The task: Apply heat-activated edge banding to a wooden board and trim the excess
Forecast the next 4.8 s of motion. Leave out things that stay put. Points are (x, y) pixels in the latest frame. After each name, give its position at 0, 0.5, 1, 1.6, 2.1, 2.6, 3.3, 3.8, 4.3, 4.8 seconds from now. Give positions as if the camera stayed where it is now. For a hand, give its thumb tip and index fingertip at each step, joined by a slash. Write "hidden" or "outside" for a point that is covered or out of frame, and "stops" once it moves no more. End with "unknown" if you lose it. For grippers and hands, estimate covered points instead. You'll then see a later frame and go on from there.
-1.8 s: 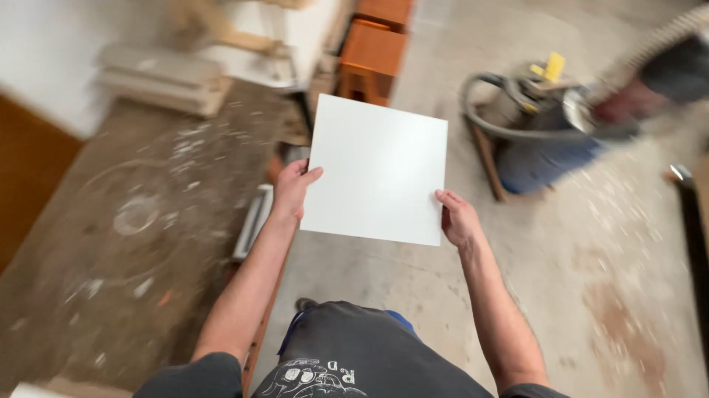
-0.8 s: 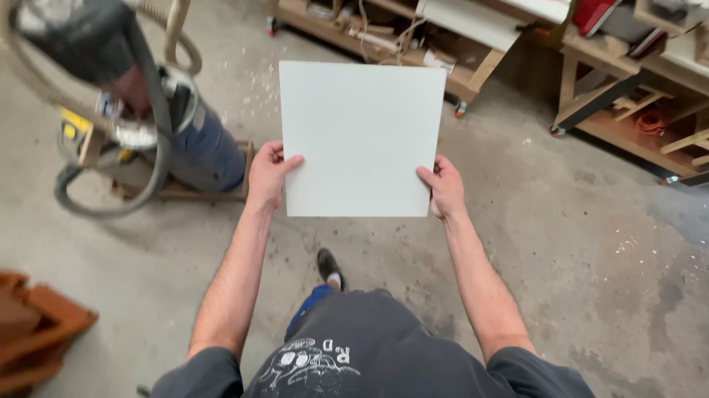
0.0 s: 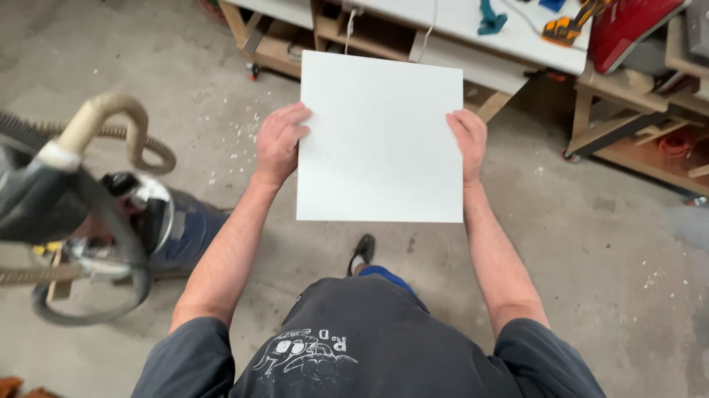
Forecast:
white square chipboard panel: (380, 139) (391, 15) outside outside outside outside outside stops
left hand: (310, 125)/(306, 133) outside outside outside outside outside outside stops
right hand: (451, 123)/(450, 111) (456, 0)/outside outside outside outside outside outside outside outside outside

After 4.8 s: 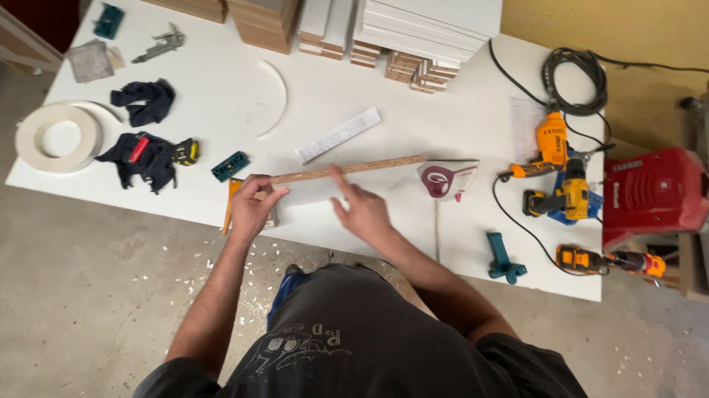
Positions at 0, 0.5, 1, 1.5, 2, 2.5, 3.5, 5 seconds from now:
white square chipboard panel: (341, 182) (342, 183) (351, 180) (338, 183) (343, 180) (357, 178) (347, 164) (355, 188)
white edge banding strip: (285, 99) (285, 99) (285, 99) (285, 99) (285, 99) (285, 99) (282, 90) (337, 197)
left hand: (286, 191)/(275, 184) (286, 190)/(273, 186) (285, 191)/(274, 185) (286, 191)/(273, 186) (286, 189)/(271, 182) (371, 243)/(359, 221) (261, 136)/(260, 129) (273, 256)/(273, 253)
right hand: (331, 198)/(330, 164) (399, 215)/(404, 206) (247, 227)/(254, 163) (355, 191)/(369, 145) (399, 223)/(398, 226) (392, 207)/(352, 229) (427, 155)/(416, 156) (418, 297)/(415, 295)

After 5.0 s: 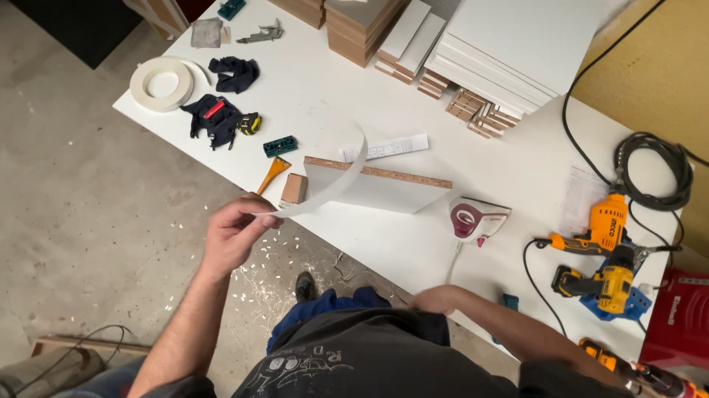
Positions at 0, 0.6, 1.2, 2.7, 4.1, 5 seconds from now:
white edge banding strip: (346, 179) (375, 177) (394, 152) (371, 172) (369, 173) (357, 176)
left hand: (275, 218)/(276, 216) (316, 196)/(316, 194) (329, 189)/(332, 187) (300, 160)/(302, 157) (297, 162)/(299, 157) (344, 158)/(338, 142)
right hand: (409, 330)/(408, 328) (404, 380)/(358, 353) (442, 397)/(396, 365) (443, 186)/(440, 182) (441, 184)/(438, 180) (431, 183)/(432, 181)

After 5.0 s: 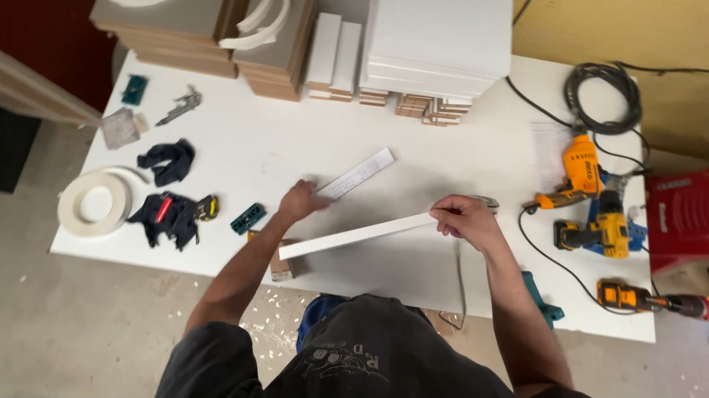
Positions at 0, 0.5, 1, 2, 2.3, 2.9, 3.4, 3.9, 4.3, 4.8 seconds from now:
white square chipboard panel: (357, 237) (357, 237) (357, 237) (378, 239) (373, 240) (368, 241) (382, 234) stops
white edge banding strip: (357, 234) (357, 226) (342, 209) (368, 204) (362, 206) (355, 210) (359, 207) (355, 210) stops
folded printed paper strip: (354, 176) (348, 163) (350, 228) (389, 214) (385, 216) (373, 218) (380, 211) stops
white and purple clothes iron: (485, 206) (485, 206) (485, 206) (485, 206) (485, 206) (485, 206) (485, 206) (488, 207) (501, 225) (464, 223)
left hand: (329, 203)/(314, 187) (302, 175)/(301, 161) (294, 234)/(284, 211) (365, 235)/(372, 229) (356, 239)/(364, 233) (336, 252)/(332, 238) (376, 228)/(379, 230) (383, 230)/(384, 233) stops
right hand: (433, 215)/(433, 211) (437, 211)/(436, 208) (435, 208)/(433, 203) (453, 208)/(451, 199) (435, 222)/(435, 218) (433, 219)/(434, 214) (538, 224)/(543, 220) (484, 211)/(490, 206) (487, 205)/(505, 193) (450, 207)/(470, 191)

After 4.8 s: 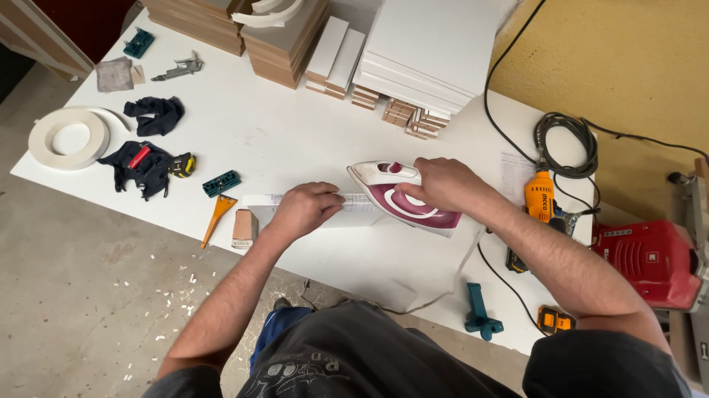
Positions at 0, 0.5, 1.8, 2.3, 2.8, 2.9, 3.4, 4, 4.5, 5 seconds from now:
white square chipboard panel: (343, 216) (298, 220) (310, 219) (293, 224) (309, 219) (312, 219) (307, 221) (300, 218) (278, 226) (274, 230)
folded printed paper strip: (341, 201) (317, 203) (317, 203) (317, 203) (317, 203) (317, 203) (317, 203) (317, 203) hidden hidden
white and purple clothes iron: (407, 196) (359, 198) (391, 200) (318, 199) (376, 198) (396, 199) (384, 199) (351, 200) (297, 201) (277, 201)
left hand: (338, 206)/(340, 205) (274, 220)/(250, 182) (284, 215)/(276, 203) (284, 217)/(276, 203) (284, 216)/(275, 202) (284, 217)/(275, 203) (279, 215)/(270, 203) (273, 214)/(264, 201) stops
right hand: (399, 186)/(422, 180) (341, 193)/(363, 180) (385, 187)/(401, 185) (292, 189)/(322, 182) (361, 187)/(386, 181) (382, 187)/(407, 183) (367, 187)/(394, 182) (328, 187)/(355, 184) (263, 191)/(295, 184) (239, 194)/(273, 184)

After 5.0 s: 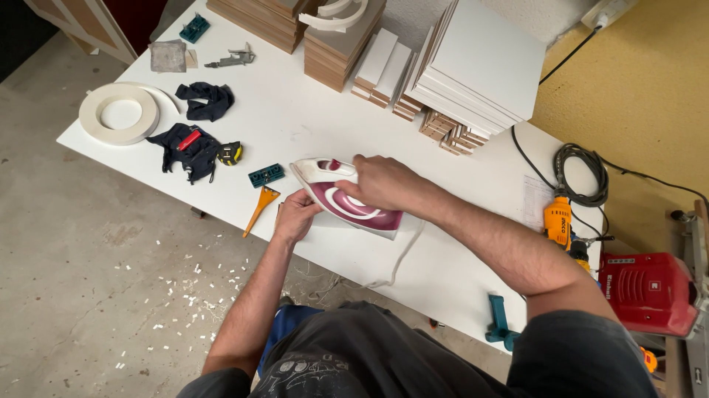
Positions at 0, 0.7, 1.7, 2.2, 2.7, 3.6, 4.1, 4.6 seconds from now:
white square chipboard panel: (338, 222) (338, 225) (337, 224) (342, 222) (353, 214) (380, 217) (392, 214) (395, 216)
folded printed paper strip: hidden hidden hidden hidden (334, 194) (356, 197) (378, 199) (384, 200)
white and purple clothes iron: (348, 195) (336, 193) (345, 193) (354, 193) (405, 196) (443, 200) (503, 211) (484, 203)
left hand: (332, 208)/(326, 194) (334, 206)/(328, 194) (331, 207)/(325, 192) (329, 207)/(323, 194) (325, 204)/(323, 189) (358, 206)/(356, 194) stops
right hand: (340, 182)/(362, 177) (327, 179)/(347, 172) (335, 178)/(355, 171) (347, 180)/(367, 173) (400, 183)/(417, 178) (440, 188)/(450, 182) (505, 196)/(513, 195) (483, 219)/(494, 218)

